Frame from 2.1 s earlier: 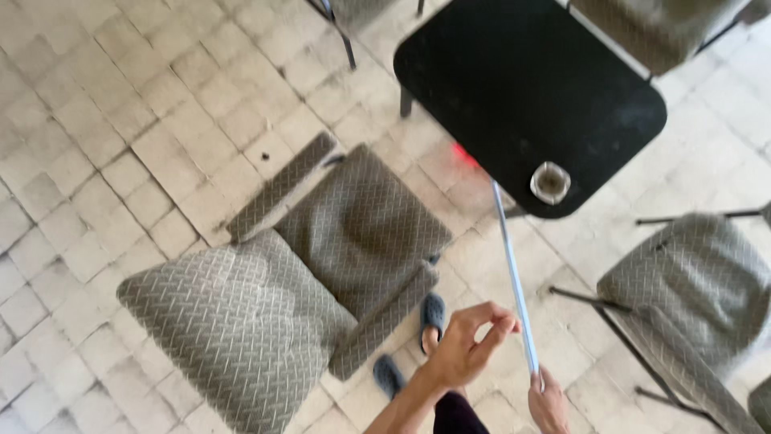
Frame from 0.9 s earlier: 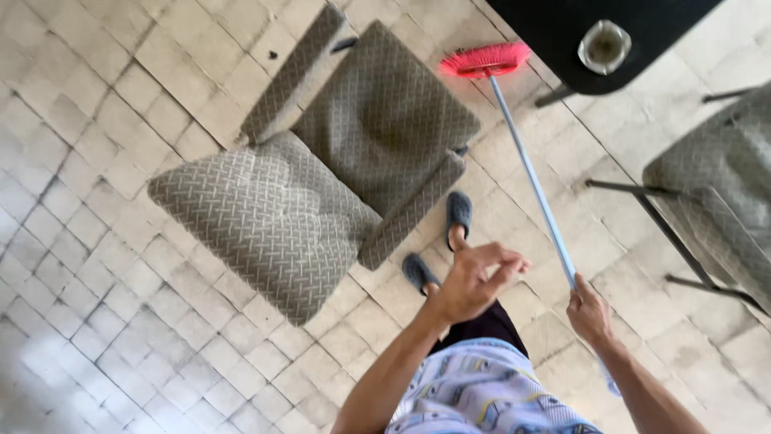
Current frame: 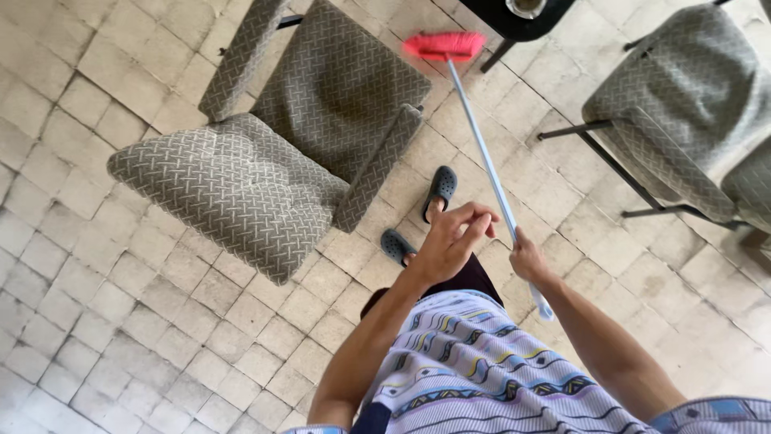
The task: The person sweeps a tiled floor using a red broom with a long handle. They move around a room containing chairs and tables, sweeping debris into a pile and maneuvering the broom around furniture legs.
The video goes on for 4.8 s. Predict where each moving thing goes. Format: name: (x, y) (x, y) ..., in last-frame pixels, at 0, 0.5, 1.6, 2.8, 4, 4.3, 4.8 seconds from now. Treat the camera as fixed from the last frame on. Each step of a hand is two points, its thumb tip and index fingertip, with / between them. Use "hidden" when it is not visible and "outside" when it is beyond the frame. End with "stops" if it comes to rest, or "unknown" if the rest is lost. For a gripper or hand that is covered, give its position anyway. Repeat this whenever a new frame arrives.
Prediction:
red broom with long pale blue handle: (484, 154) (527, 158) (535, 212) (590, 212) (584, 278) (506, 214) (554, 253)
left hand: (487, 218)/(498, 220) (543, 215)/(550, 215) (486, 235)/(495, 227) (493, 289)/(502, 275) (538, 361)/(534, 342) (577, 391)/(570, 376) (602, 433)/(598, 428)
right hand: (514, 240)/(516, 223) (597, 257)/(592, 236) (608, 311)/(602, 289) (602, 277)/(596, 274) (684, 342)/(668, 319) (557, 246)/(545, 230) (618, 281)/(602, 260)

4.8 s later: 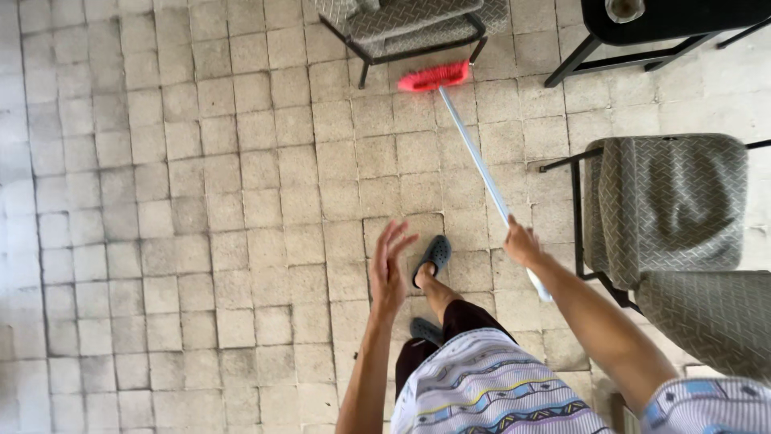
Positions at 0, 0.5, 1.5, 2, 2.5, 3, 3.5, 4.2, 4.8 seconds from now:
red broom with long pale blue handle: (481, 169) (492, 272) (500, 180) (493, 192) (431, 363) (479, 307) (377, 364) (349, 310) (184, 421)
left hand: (391, 248)/(393, 220) (453, 366)/(465, 342) (547, 217)/(529, 234) (494, 219)/(497, 240) outside (450, 354)/(472, 360) (406, 383)/(433, 408) (284, 389)/(295, 393) outside
right hand: (507, 231)/(510, 211) (547, 340)/(542, 318) (488, 184)/(490, 176) (487, 198)/(472, 184) (424, 334)/(434, 323) (471, 290)/(460, 278) (383, 344)/(383, 334) (373, 297)/(378, 290) (246, 405)/(252, 397)

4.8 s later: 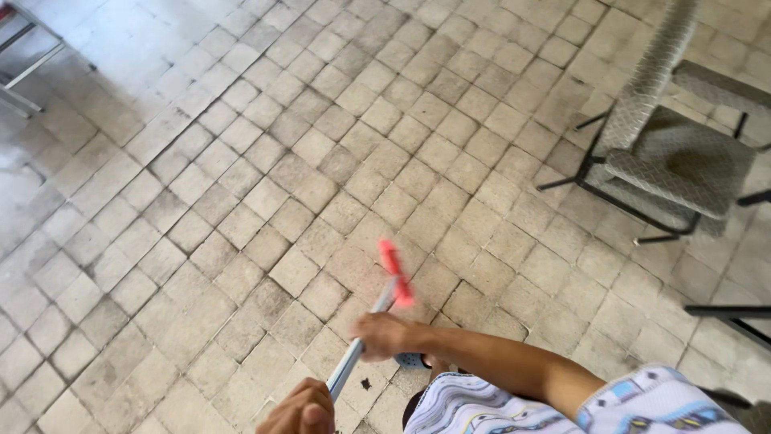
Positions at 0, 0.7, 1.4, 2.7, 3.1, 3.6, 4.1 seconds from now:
red broom with long pale blue handle: (367, 325) (407, 251) (437, 187) (340, 54) (276, 20) outside outside
left hand: (306, 395)/(321, 419) (412, 254)/(414, 278) (404, 169)/(408, 182) (292, 23)/(304, 35) outside outside outside
right hand: (362, 351)/(370, 349) (404, 270)/(394, 263) (435, 212)/(436, 209) (354, 87)/(354, 87) (288, 68)/(285, 73) (286, 32)/(283, 30) (235, 18)/(232, 22)

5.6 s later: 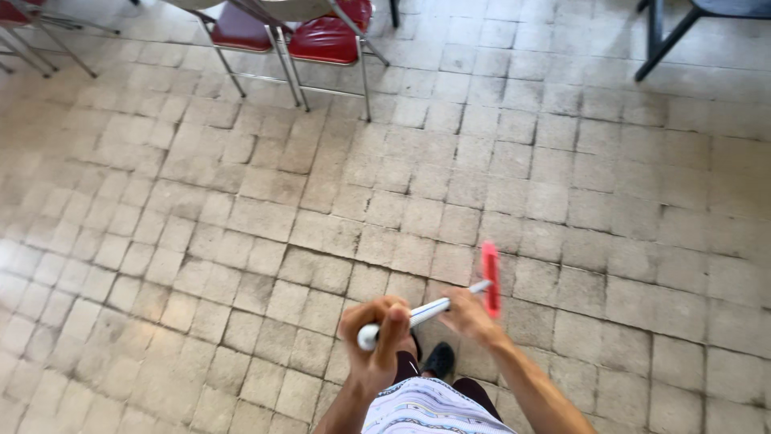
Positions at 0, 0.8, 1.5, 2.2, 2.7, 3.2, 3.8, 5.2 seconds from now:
red broom with long pale blue handle: (436, 307) (436, 173) (549, 79) (514, 17) (444, 2) outside outside outside
left hand: (397, 310)/(396, 337) (457, 148)/(440, 175) (568, 41)/(562, 60) outside outside outside outside outside
right hand: (443, 315)/(447, 307) (424, 199)/(428, 207) (528, 130)/(522, 112) (497, 65)/(502, 56) (442, 55)/(440, 53) (451, 7)/(448, 1) outside outside

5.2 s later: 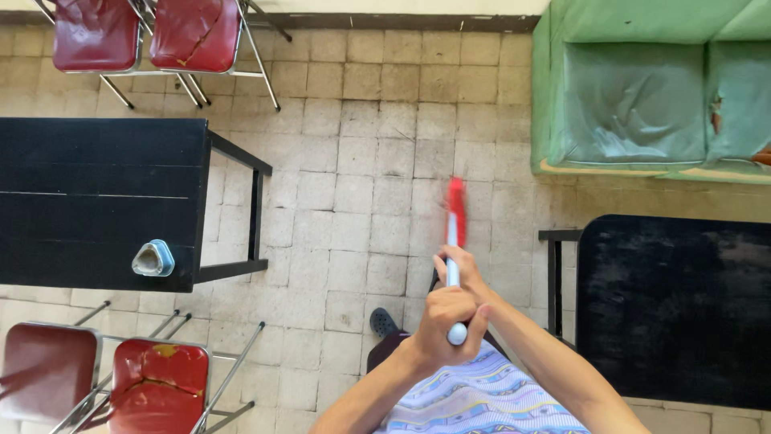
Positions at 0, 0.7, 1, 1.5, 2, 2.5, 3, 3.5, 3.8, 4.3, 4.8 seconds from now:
red broom with long pale blue handle: (453, 263) (493, 135) (412, 57) (467, 15) outside outside (465, 20) (449, 95) (477, 78) (484, 122) (496, 146)
left hand: (486, 310)/(467, 329) (483, 102)/(472, 124) outside/(425, 17) outside outside outside outside (512, 51)/(528, 54) (497, 101)/(519, 104) (514, 103)/(525, 108) (632, 135)/(626, 150)
right hand: (437, 263)/(439, 264) (479, 165)/(490, 164) (408, 106)/(411, 105) (463, 66)/(467, 56) (435, 47)/(433, 37) (449, 43)/(446, 40) (465, 55)/(458, 53) (449, 134)/(442, 132) (481, 100)/(474, 95) (480, 142)/(471, 141) (487, 168)/(482, 164)

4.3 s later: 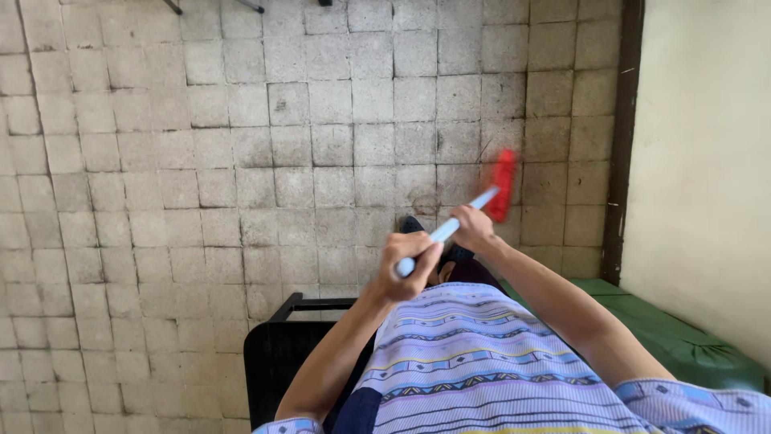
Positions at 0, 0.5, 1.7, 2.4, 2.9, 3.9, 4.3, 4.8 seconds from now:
red broom with long pale blue handle: (453, 224) (398, 231) (504, 114) (513, 78) (492, 64) (335, 73) (217, 93) (322, 142)
left hand: (436, 245)/(432, 258) (325, 348)/(335, 346) (578, 112)/(572, 140) (605, 48)/(597, 83) (482, 50)/(479, 74) (247, 59)/(265, 83) (153, 82)/(170, 114) (217, 147)/(230, 148)
right hand: (450, 226)/(451, 217) (405, 230)/(410, 225) (478, 147)/(480, 145) (484, 107)/(479, 96) (484, 87)/(491, 80) (370, 98)/(365, 87) (255, 111)/(250, 106) (355, 156)/(363, 151)

